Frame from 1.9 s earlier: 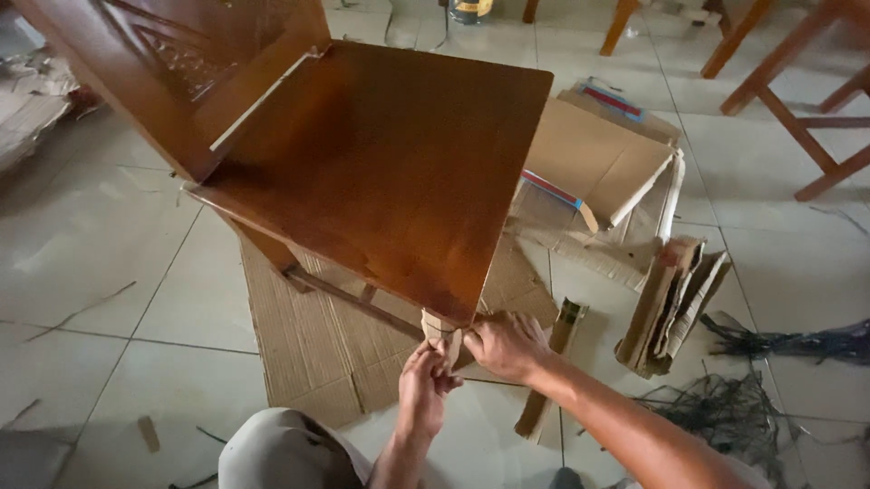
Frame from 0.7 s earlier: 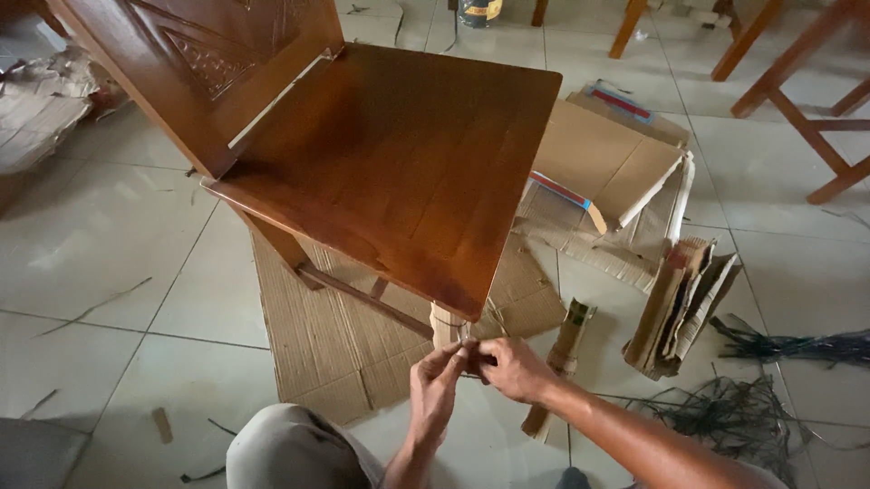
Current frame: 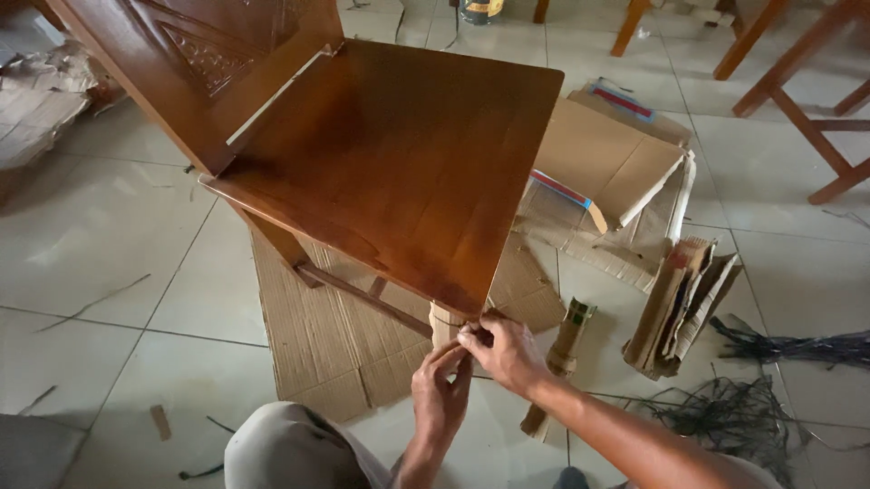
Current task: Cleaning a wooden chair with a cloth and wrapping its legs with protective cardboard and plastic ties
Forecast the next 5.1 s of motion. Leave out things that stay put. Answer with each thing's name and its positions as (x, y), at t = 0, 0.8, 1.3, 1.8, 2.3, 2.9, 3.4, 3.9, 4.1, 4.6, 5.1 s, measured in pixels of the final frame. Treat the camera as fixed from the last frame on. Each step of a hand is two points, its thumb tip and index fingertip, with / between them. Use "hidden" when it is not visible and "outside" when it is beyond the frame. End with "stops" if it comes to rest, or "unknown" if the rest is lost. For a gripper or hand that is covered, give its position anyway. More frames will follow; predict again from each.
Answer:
left hand: (468, 362)/(470, 344) (455, 345)/(463, 348) (447, 336)/(459, 337) (453, 333)/(459, 345) (454, 335)/(461, 344) (457, 346)/(462, 338) (463, 346)/(463, 337) (457, 342)/(455, 339) (450, 340)/(448, 335) stops
right hand: (463, 338)/(469, 336) (473, 340)/(467, 334) (469, 339)/(465, 333) (475, 338)/(476, 322) (472, 342)/(466, 331) (471, 340)/(469, 334) (472, 340)/(469, 335) (472, 338)/(472, 330) (475, 332)/(480, 319) (478, 336)/(480, 334) (478, 345)/(486, 350)

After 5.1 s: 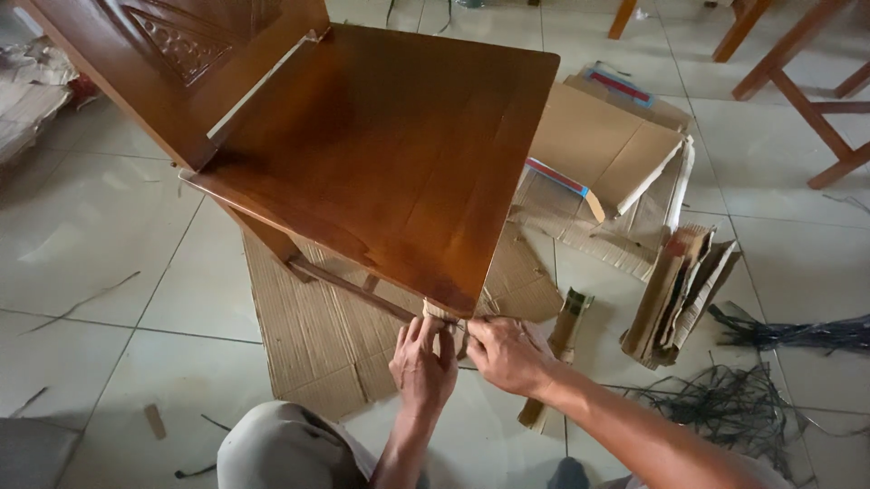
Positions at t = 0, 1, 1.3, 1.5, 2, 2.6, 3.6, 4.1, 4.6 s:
black plastic tie: hidden hidden hidden hidden hidden hidden hidden (638, 422) (546, 412)
left hand: (444, 332)/(443, 329) (448, 334)/(429, 299) (447, 334)/(426, 297) (454, 340)/(421, 303) (481, 383)/(479, 381) (541, 442)/(535, 438) (540, 454)/(533, 451) (540, 453)/(535, 449) (538, 405)/(541, 416)
right hand: (474, 342)/(482, 346) (457, 331)/(459, 297) (455, 327)/(460, 301) (461, 333)/(463, 298) (539, 356)/(545, 353) (661, 445)/(665, 453) (634, 435)/(640, 418) (644, 425)/(647, 415) (548, 426)/(552, 417)

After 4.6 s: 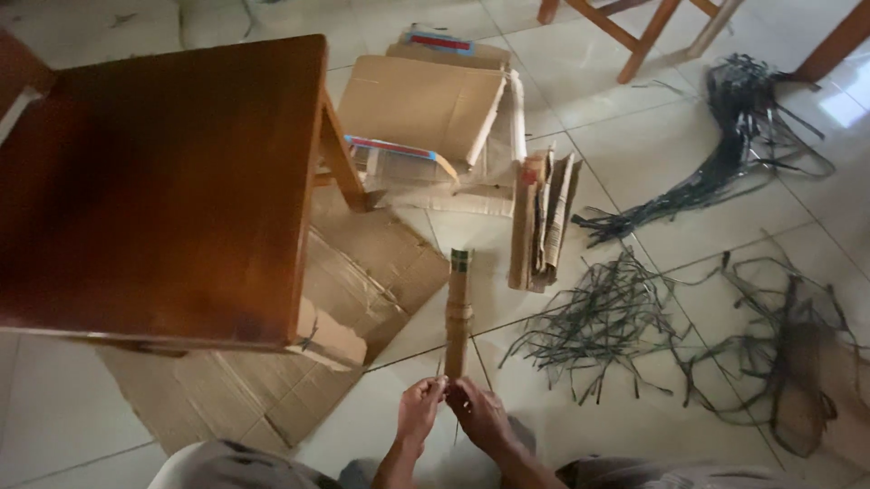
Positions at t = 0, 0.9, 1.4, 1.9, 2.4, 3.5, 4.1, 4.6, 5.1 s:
black plastic tie: (447, 386) (394, 389) (375, 376) (342, 321) (334, 328) (335, 380) (336, 378) (327, 372) (325, 374)
left hand: (440, 382)/(448, 390) (389, 388)/(394, 383) (317, 390)/(320, 380) (288, 336)/(288, 325) (280, 328)/(285, 330) (320, 381)/(324, 383) (328, 385)/(334, 382) (331, 393)/(336, 382) (322, 391)/(322, 380)
right hand: (450, 400)/(452, 389) (402, 400)/(400, 397) (419, 362)/(417, 368) (358, 311)/(355, 310) (333, 318)/(331, 322) (341, 382)/(344, 388) (349, 379)/(344, 376) (332, 369)/(344, 370) (332, 373)/(339, 372)

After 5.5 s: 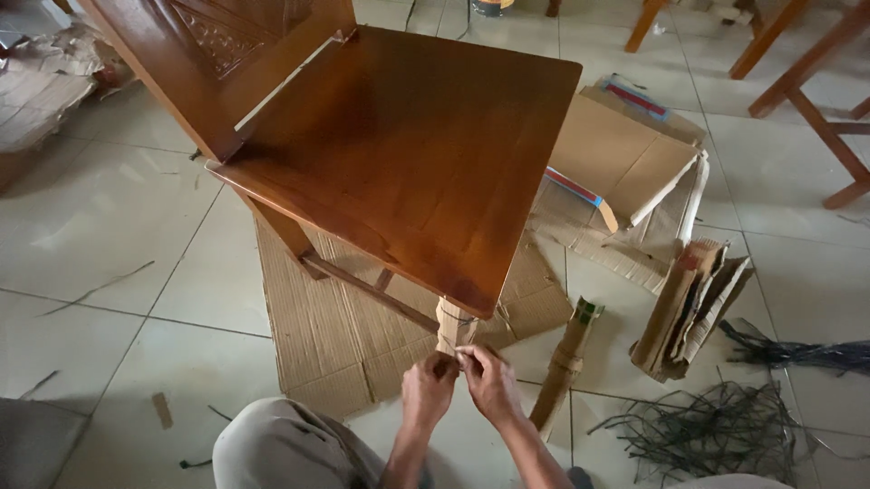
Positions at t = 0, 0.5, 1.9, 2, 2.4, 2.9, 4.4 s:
left hand: (454, 366)/(450, 367) (446, 355)/(449, 355) (447, 356)/(451, 357) (444, 353)/(447, 356) (438, 349)/(441, 349) (449, 358)/(449, 356) (454, 350)/(460, 357)
right hand: (461, 359)/(459, 352) (462, 358)/(463, 352) (460, 361)/(460, 353) (464, 361)/(465, 351) (476, 355)/(478, 348) (475, 350)/(479, 350) (465, 357)/(463, 348)

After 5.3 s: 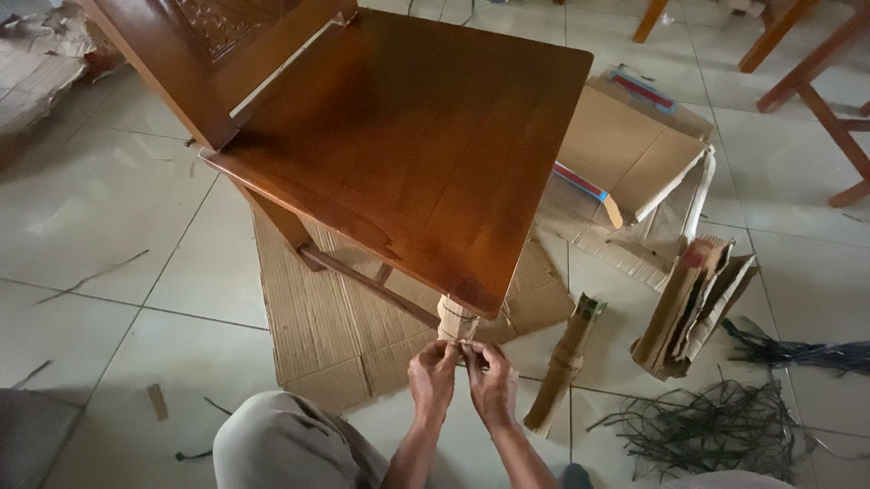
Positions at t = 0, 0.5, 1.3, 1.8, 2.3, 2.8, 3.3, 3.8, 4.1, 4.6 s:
left hand: (452, 346)/(456, 349) (452, 345)/(459, 350) (451, 347)/(456, 353) (449, 348)/(453, 353) (451, 347)/(448, 354) (451, 351)/(451, 350) (454, 352)/(452, 349) (449, 349)/(443, 346) stops
right hand: (465, 352)/(463, 346) (464, 356)/(462, 345) (464, 354)/(462, 347) (461, 359)/(460, 346) (461, 356)/(459, 346) (463, 354)/(461, 347) (463, 355)/(458, 348) (466, 355)/(469, 347) (471, 356)/(478, 350) (470, 360)/(476, 361)

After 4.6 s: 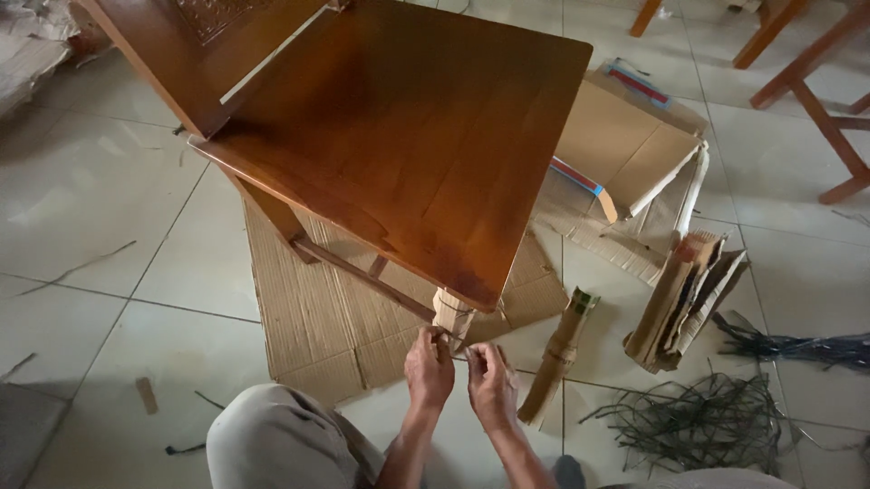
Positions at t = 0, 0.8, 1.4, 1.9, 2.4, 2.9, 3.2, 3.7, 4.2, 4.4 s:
black plastic tie: hidden hidden hidden hidden (606, 410) (620, 398) (546, 363) (507, 390) (488, 393) (471, 395)
left hand: (441, 345)/(438, 334) (463, 343)/(461, 347) (488, 364)/(479, 368) (542, 449)/(532, 446) (532, 455)/(523, 456) (534, 445)/(528, 444) (526, 390)/(522, 390) (496, 376)/(499, 375) (487, 391)/(484, 388) (467, 392)/(468, 389)
right hand: (468, 354)/(473, 355) (484, 361)/(487, 363) (525, 389)/(527, 389) (590, 419)/(597, 419) (607, 419)/(614, 401) (616, 403)/(621, 387) (546, 401)/(548, 382) (522, 409)/(524, 409) (490, 410)/(494, 394) (480, 402)/(480, 402)

